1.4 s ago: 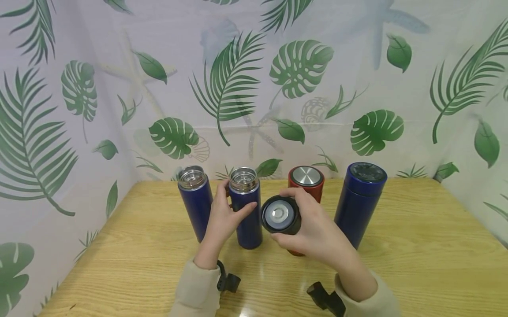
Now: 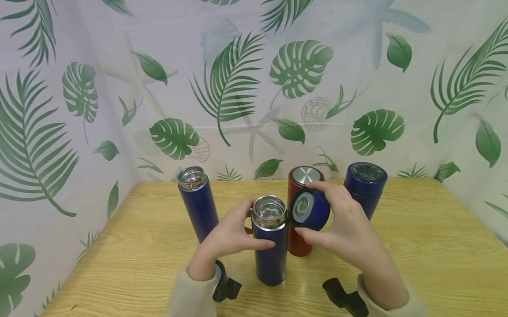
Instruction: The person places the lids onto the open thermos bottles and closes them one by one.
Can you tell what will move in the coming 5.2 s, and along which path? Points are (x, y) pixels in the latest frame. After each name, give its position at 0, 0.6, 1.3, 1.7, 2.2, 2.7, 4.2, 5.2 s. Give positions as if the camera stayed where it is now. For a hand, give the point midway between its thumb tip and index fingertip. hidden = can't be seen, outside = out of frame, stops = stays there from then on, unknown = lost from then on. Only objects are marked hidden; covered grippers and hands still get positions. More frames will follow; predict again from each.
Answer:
blue thermos bottle: (271, 247) (278, 252) (279, 258) stops
blue thermos lid with black top: (310, 209) (309, 209) (286, 206) (281, 206) (281, 209) stops
left hand: (276, 217) (286, 223) (287, 219) (287, 217) (287, 218) (287, 218) (285, 215) (285, 214)
right hand: (307, 203) (305, 202) (288, 203) (284, 207) (282, 209) (282, 212) (286, 204) (284, 201)

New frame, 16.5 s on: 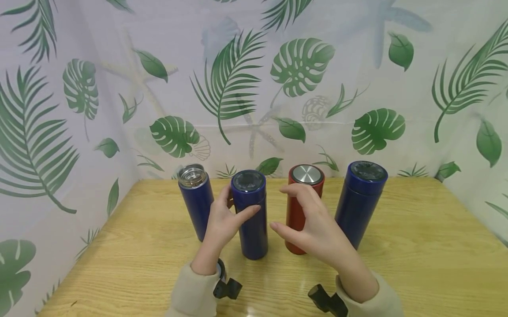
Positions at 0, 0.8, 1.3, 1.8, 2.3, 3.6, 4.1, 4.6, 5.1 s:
blue thermos lid with black top: (221, 269) (221, 269) (221, 269) (221, 269) (221, 269) (221, 269) (221, 269) (221, 269) (197, 276)
left hand: (258, 189) (255, 184) (248, 183) (247, 187) (230, 191) (184, 189) stops
right hand: (283, 203) (282, 205) (282, 205) (280, 207) (276, 209) (220, 214) (207, 239) (207, 261) (211, 271)

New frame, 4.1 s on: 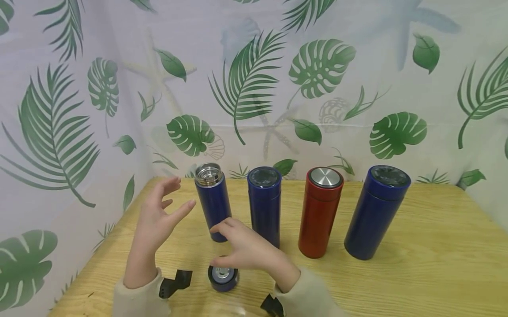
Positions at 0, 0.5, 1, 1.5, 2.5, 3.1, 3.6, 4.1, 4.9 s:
blue thermos bottle: (215, 204) (215, 204) (215, 204) (215, 204) (216, 206) (217, 208) (221, 224) (232, 238) (263, 250)
blue thermos lid with black top: (223, 276) (223, 276) (218, 276) (219, 276) (275, 250) (301, 240) (306, 232) (312, 222) (317, 216)
left hand: (201, 187) (200, 187) (201, 186) (204, 185) (220, 181) (223, 185) (228, 198) (238, 209) (268, 219)
right hand: (222, 239) (221, 261) (224, 271) (229, 265) (275, 241) (298, 230) (303, 220) (310, 212) (315, 207)

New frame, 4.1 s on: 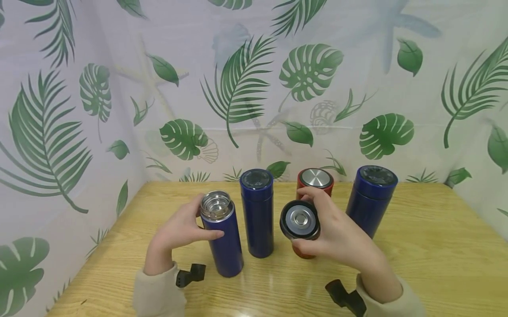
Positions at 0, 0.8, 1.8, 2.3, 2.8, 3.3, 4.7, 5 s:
blue thermos bottle: (223, 239) (252, 249) (281, 256) (289, 258) (290, 263) stops
blue thermos lid with black top: (301, 221) (305, 215) (322, 215) (322, 209) (298, 212) (294, 214) (292, 218) (292, 218)
left hand: (231, 210) (260, 220) (288, 226) (295, 228) (298, 228) (298, 229) (296, 214) (296, 215)
right hand: (300, 212) (306, 207) (316, 206) (318, 201) (303, 206) (297, 208) (295, 213) (291, 213)

